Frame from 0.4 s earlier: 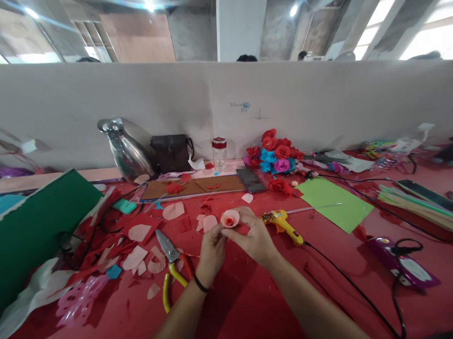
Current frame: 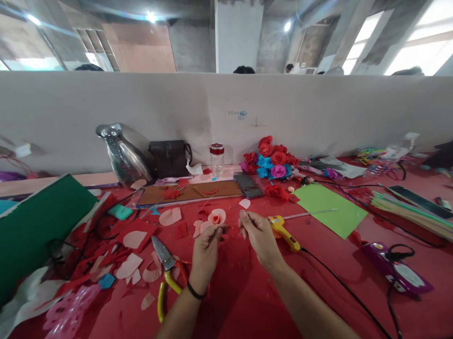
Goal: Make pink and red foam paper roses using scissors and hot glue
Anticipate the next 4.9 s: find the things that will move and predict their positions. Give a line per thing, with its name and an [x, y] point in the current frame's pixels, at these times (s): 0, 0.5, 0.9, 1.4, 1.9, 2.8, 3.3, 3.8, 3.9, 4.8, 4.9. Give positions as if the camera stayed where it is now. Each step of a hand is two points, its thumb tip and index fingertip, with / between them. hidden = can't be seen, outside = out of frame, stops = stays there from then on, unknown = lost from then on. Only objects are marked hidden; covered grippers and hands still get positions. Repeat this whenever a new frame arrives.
pink foam rose with red center: [217, 218] [220, 222] [221, 225] [211, 228] [208, 224] [220, 225] [161, 211] [136, 210] [162, 210] [186, 210] [172, 211]
pink foam petal: [206, 227] [206, 227] [206, 227] [206, 227] [206, 227] [206, 227] [206, 227] [207, 230] [205, 228] [198, 222] [195, 223]
left hand: [222, 229]/[229, 229] [222, 233]/[228, 231] [224, 235]/[231, 237] [222, 233]/[221, 228] [218, 232]/[220, 228] [222, 232]/[226, 230] [176, 218]/[176, 218] [159, 217]/[161, 219] [178, 220]/[176, 220] [195, 219]/[191, 220] [193, 220]/[189, 222]
right hand: [241, 212]/[240, 230] [223, 233]/[224, 232] [225, 230]/[225, 232] [227, 233]/[223, 232] [230, 237]/[227, 232] [224, 232]/[224, 232] [230, 225]/[229, 228] [212, 241]/[212, 233] [207, 242]/[209, 234] [277, 235]/[285, 237] [278, 236]/[289, 239]

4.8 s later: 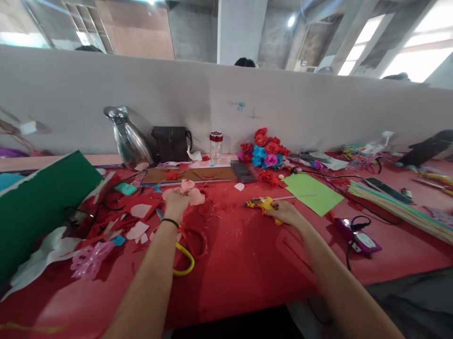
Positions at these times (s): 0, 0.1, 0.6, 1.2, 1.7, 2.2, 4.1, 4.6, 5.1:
pink foam rose with red center: [187, 186] [175, 184] [211, 201] [217, 202] [219, 202] [221, 203] [193, 197] [197, 196] [208, 198]
yellow hot glue gun: [265, 205] [265, 206] [269, 203] [268, 212] [251, 223] [254, 221] [270, 203] stops
pink foam petal: [197, 197] [194, 196] [226, 222] [227, 224] [226, 223] [226, 223] [218, 199] [220, 198] [222, 211]
left hand: [194, 194]/[191, 194] [193, 193]/[190, 195] [228, 216]/[221, 219] [222, 220]/[222, 221] [222, 220]/[223, 222] [222, 225]/[223, 222] [212, 199]/[208, 209] [216, 200]/[213, 208] [219, 208]/[217, 208]
right hand: [264, 212]/[271, 213] [265, 213]/[274, 214] [268, 212]/[268, 210] [260, 224]/[261, 223] [247, 230]/[249, 233] [250, 227]/[255, 229] [247, 170]/[236, 161] [246, 161]/[240, 159] [221, 207]/[218, 206]

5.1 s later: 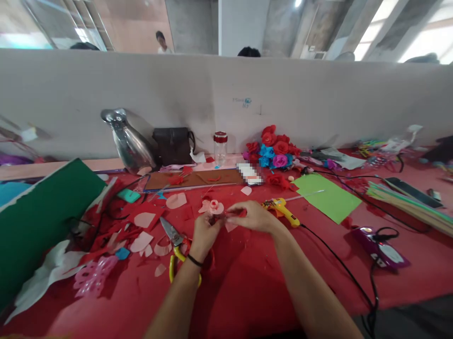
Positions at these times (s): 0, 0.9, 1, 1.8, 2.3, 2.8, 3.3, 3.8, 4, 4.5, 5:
pink foam rose with red center: [215, 207] [216, 206] [215, 204] [221, 205] [222, 205] [222, 205] [224, 206] [226, 207] [226, 207] [222, 207] [211, 200]
pink foam petal: [231, 224] [236, 202] [235, 201] [231, 201] [228, 200] [229, 204] [232, 206] [234, 208] [234, 208] [230, 208] hidden
left hand: [226, 218]/[224, 218] [225, 211]/[227, 214] [225, 211]/[227, 213] [229, 213]/[231, 210] [229, 213]/[230, 209] [226, 213]/[229, 214] [227, 214]/[230, 212] [229, 216]/[232, 216] [231, 216]/[234, 215] [226, 214]/[229, 211] [221, 208]/[222, 213]
right hand: [229, 218]/[226, 216] [241, 197]/[236, 198] [240, 198]/[234, 199] [235, 202]/[228, 202] [231, 213]/[230, 205] [228, 212]/[228, 209] [224, 213]/[224, 209] [226, 214]/[224, 213] [225, 214]/[224, 213] [224, 216]/[223, 213] [236, 205]/[232, 203]

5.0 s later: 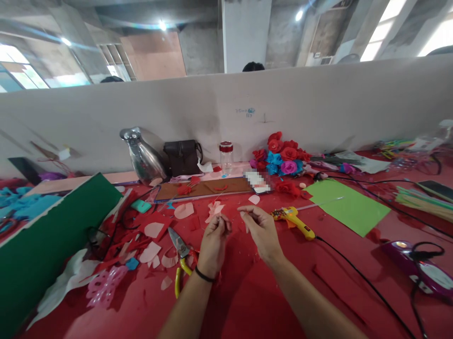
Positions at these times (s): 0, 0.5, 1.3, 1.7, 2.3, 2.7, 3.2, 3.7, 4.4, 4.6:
pink foam rose with red center: [216, 210] [227, 213] [225, 215] [222, 222] [223, 220] stops
left hand: [225, 218]/[227, 224] [229, 229]/[226, 237] [227, 224]/[222, 218] [228, 228]/[225, 221] [227, 228]/[226, 217] [228, 230]/[223, 218] [215, 221]/[212, 211] [225, 231]/[221, 216] [215, 223]/[212, 219] [227, 227]/[225, 221]
right hand: [241, 214]/[238, 213] [229, 224]/[230, 223] [231, 224]/[228, 222] [230, 228]/[227, 225] [231, 227]/[228, 225] [231, 226]/[228, 224] [234, 224]/[232, 222] stops

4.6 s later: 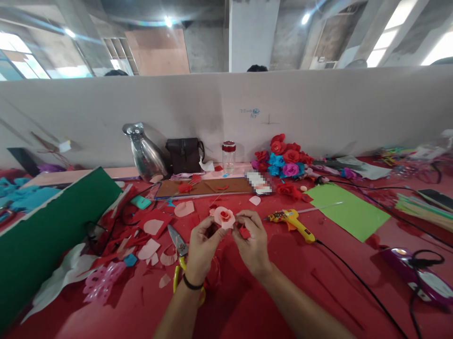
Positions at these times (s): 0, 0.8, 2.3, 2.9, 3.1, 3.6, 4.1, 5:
pink foam rose with red center: [224, 218] [218, 225] [221, 218] [200, 201] [182, 202] [171, 222] [145, 292] [70, 314]
left hand: [229, 227]/[227, 221] [230, 231]/[226, 223] [232, 227]/[228, 222] [209, 215]/[204, 217] [193, 211]/[189, 215] [182, 237]/[178, 239] [144, 320]/[144, 319] [97, 318]/[114, 321]
right hand: [236, 225]/[232, 224] [230, 231]/[226, 229] [233, 227]/[231, 228] [229, 236]/[220, 238] [247, 217]/[242, 214] [196, 267]/[197, 243] unknown

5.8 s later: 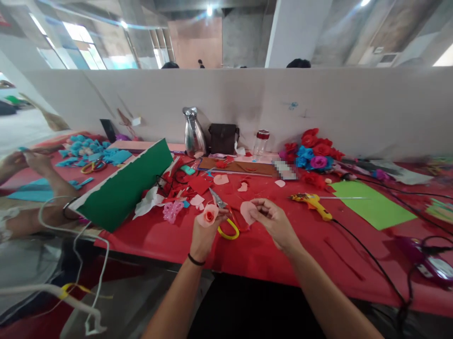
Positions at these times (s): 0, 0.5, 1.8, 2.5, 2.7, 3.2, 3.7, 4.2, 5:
pink foam rose with red center: [209, 216] [252, 187] [254, 183] [263, 190] [264, 189] [264, 190] [261, 185] [265, 187] [256, 180]
yellow hot glue gun: [314, 203] [314, 203] [321, 191] [299, 205] [297, 206] [298, 201] [307, 191] [314, 196] [314, 196]
pink foam petal: [248, 212] [273, 212] [274, 199] [266, 206] [266, 206] [266, 207] [268, 204] [271, 205] [279, 178]
left hand: [229, 217]/[228, 215] [272, 204]/[270, 199] [273, 195]/[271, 198] [263, 207]/[264, 205] [265, 207]/[265, 205] [265, 207]/[265, 205] [266, 201]/[266, 202] [275, 200]/[267, 199] [266, 186]/[265, 189]
right hand: [251, 210]/[251, 206] [276, 212]/[275, 206] [317, 193]/[316, 197] [297, 211]/[296, 206] [294, 211]/[294, 206] [294, 208]/[296, 204] [307, 195]/[310, 202] [274, 199]/[269, 201] [285, 176]/[280, 177]

